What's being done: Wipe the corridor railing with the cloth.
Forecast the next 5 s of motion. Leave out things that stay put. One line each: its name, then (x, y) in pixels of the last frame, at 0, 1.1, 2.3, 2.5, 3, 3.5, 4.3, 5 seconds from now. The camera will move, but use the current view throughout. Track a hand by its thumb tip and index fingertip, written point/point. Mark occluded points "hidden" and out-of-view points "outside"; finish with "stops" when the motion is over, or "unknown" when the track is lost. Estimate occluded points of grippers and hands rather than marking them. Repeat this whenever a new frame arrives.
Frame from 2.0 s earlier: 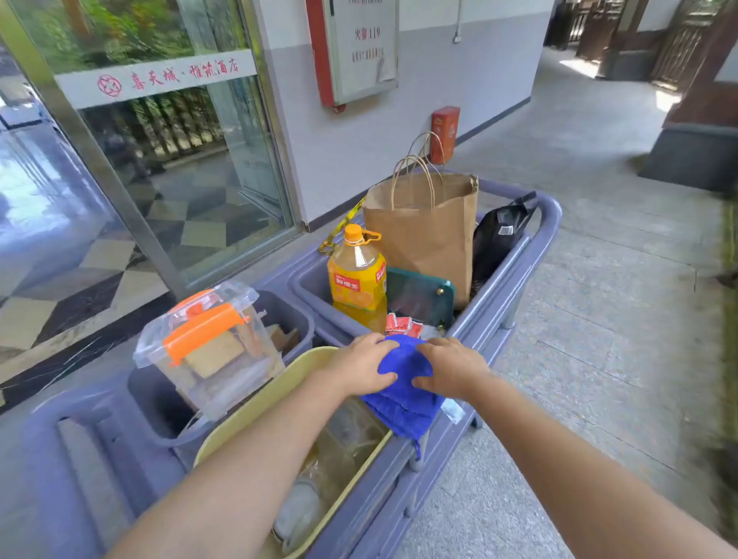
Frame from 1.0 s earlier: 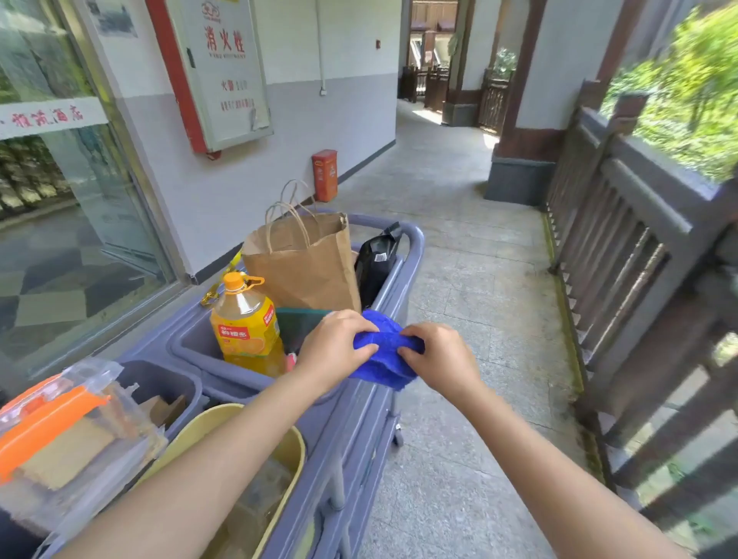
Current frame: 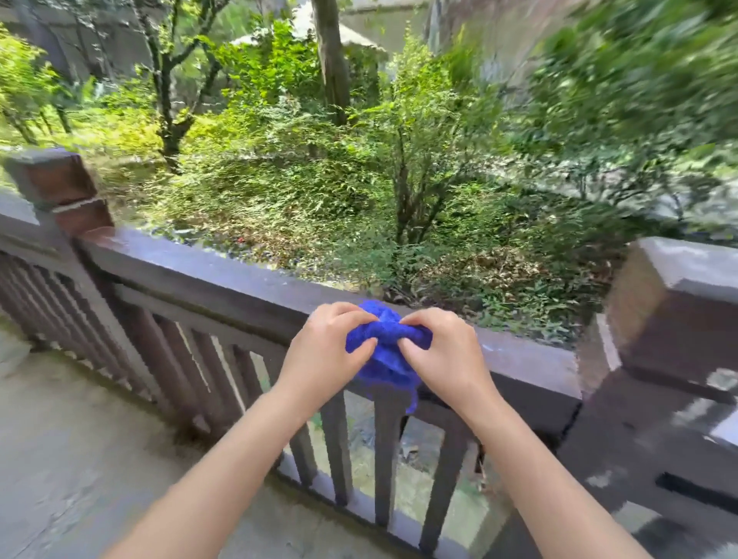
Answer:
blue cloth: (387, 343) (504, 365) (386, 324) (319, 303) (312, 303) (197, 266) (165, 255) (123, 243)
left hand: (371, 339)/(374, 318) (511, 350)/(519, 322) (408, 332)/(422, 319) (335, 308)/(350, 295) (333, 305)/(349, 291) (212, 265)/(227, 254) (175, 263)/(191, 249) (137, 250)/(152, 236)
right hand: (406, 340)/(398, 325) (521, 346)/(532, 321) (457, 331)/(481, 322) (420, 321)/(446, 306) (360, 314)/(383, 296) (286, 294)/(316, 278) (196, 268)/(223, 254) (139, 255)/(164, 237)

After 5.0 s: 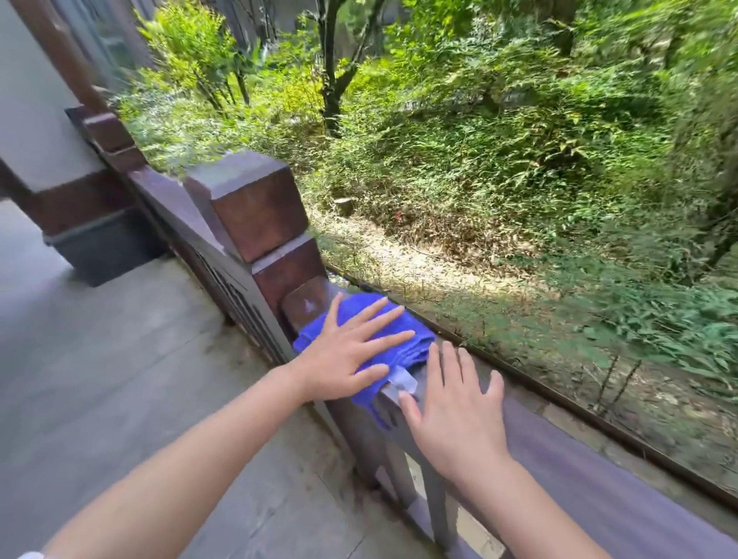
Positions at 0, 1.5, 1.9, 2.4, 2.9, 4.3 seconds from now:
blue cloth: (364, 343) (375, 366) (341, 397) (149, 395) (76, 344) (248, 256)
left hand: (389, 362)/(410, 329) (362, 384)/(369, 332) (324, 405)/(332, 369) (129, 407)/(137, 384) (58, 349)/(72, 329) (245, 243)/(263, 227)
right hand: (402, 388)/(436, 338) (375, 390)/(383, 331) (362, 385)/(346, 373) (170, 389)/(158, 371) (93, 340)/(85, 326) (257, 240)/(279, 227)

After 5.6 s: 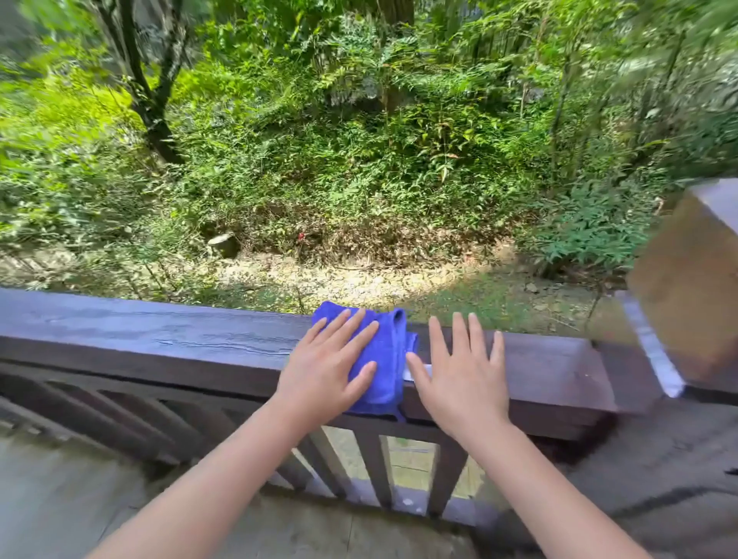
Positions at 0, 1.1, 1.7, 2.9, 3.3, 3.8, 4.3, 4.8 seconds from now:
blue cloth: (364, 355) (67, 329) (65, 327) outside outside outside outside outside
left hand: (371, 362)/(373, 326) (95, 321)/(122, 306) (86, 323)/(117, 306) outside outside outside outside outside
right hand: (409, 350)/(435, 312) (188, 324)/(229, 294) (129, 326)/(158, 299) outside/(30, 284) outside/(20, 285) outside outside outside

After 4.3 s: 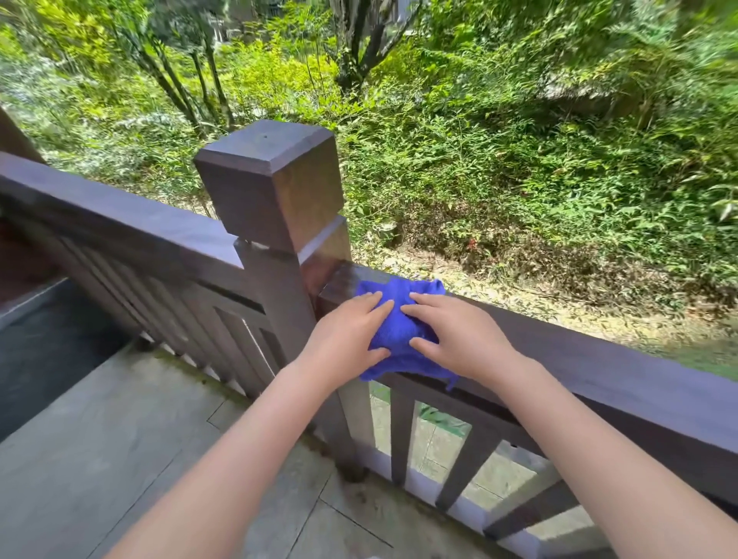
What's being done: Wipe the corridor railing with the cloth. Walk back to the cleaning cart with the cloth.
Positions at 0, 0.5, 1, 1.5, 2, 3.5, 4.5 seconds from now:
blue cloth: (400, 327) (426, 375) (729, 484) hidden hidden hidden hidden
left hand: (388, 346)/(390, 293) (412, 377)/(425, 329) (706, 448)/outside unknown
right hand: (409, 337)/(400, 302) (442, 360)/(427, 332) outside unknown

